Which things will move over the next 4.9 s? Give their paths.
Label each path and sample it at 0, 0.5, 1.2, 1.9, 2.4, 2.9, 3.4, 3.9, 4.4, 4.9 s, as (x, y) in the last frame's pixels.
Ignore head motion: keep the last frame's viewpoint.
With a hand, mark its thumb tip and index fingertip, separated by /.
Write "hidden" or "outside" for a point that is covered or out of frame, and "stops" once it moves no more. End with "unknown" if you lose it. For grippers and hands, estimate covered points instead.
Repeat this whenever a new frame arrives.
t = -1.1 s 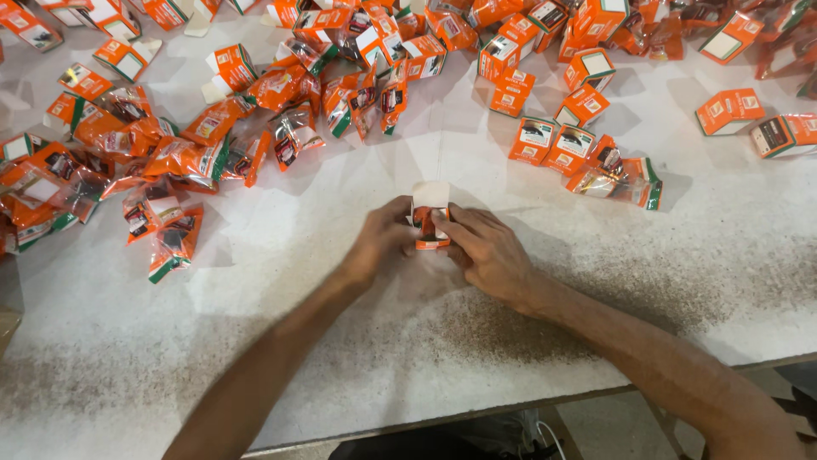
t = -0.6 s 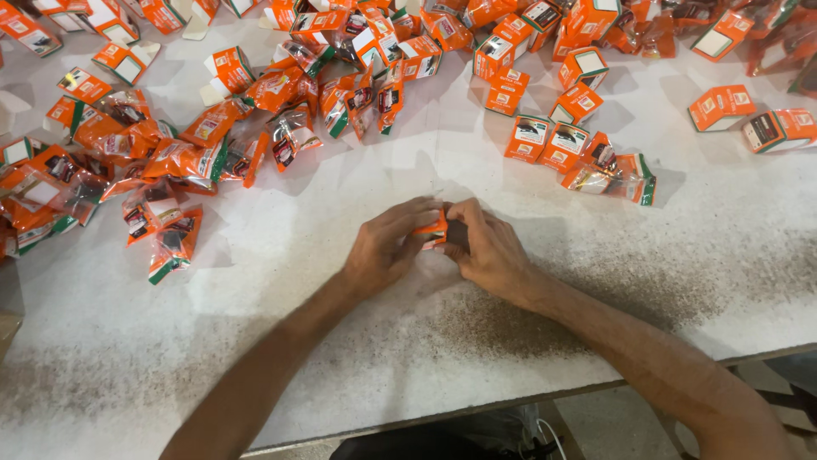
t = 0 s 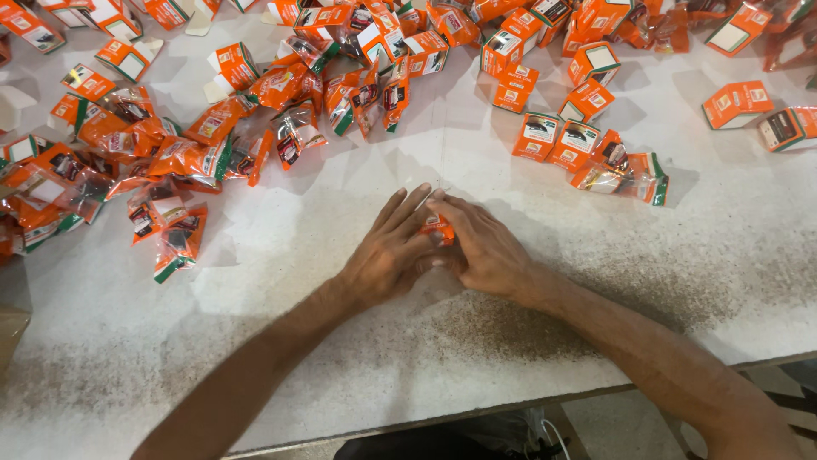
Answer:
small orange carton: (438, 230) (502, 109) stops
small orange carton: (382, 41) (375, 28) (448, 202) (440, 224) (442, 227) (431, 224) (432, 230) stops
orange and clear plastic packet: (366, 103) (366, 103) (386, 132) (366, 193) (429, 225) (429, 226) (429, 234) hidden hidden hidden
left hand: (436, 263)/(437, 239) (388, 10)/outside (395, 142)/(398, 124) (391, 217)/(379, 193) (434, 241)/(425, 217) (430, 208)/(421, 202) (423, 215)/(424, 215) (433, 249)/(434, 218) (429, 253)/(430, 240) (423, 258)/(428, 238)
right hand: (443, 252)/(438, 201) (464, 202)/(487, 145) (449, 234)/(455, 184) (441, 257)/(443, 210) (439, 260)/(442, 214) (438, 256)/(445, 204) (440, 255)/(438, 223) (441, 253)/(455, 216) (439, 255)/(460, 217) (443, 254)/(449, 203)

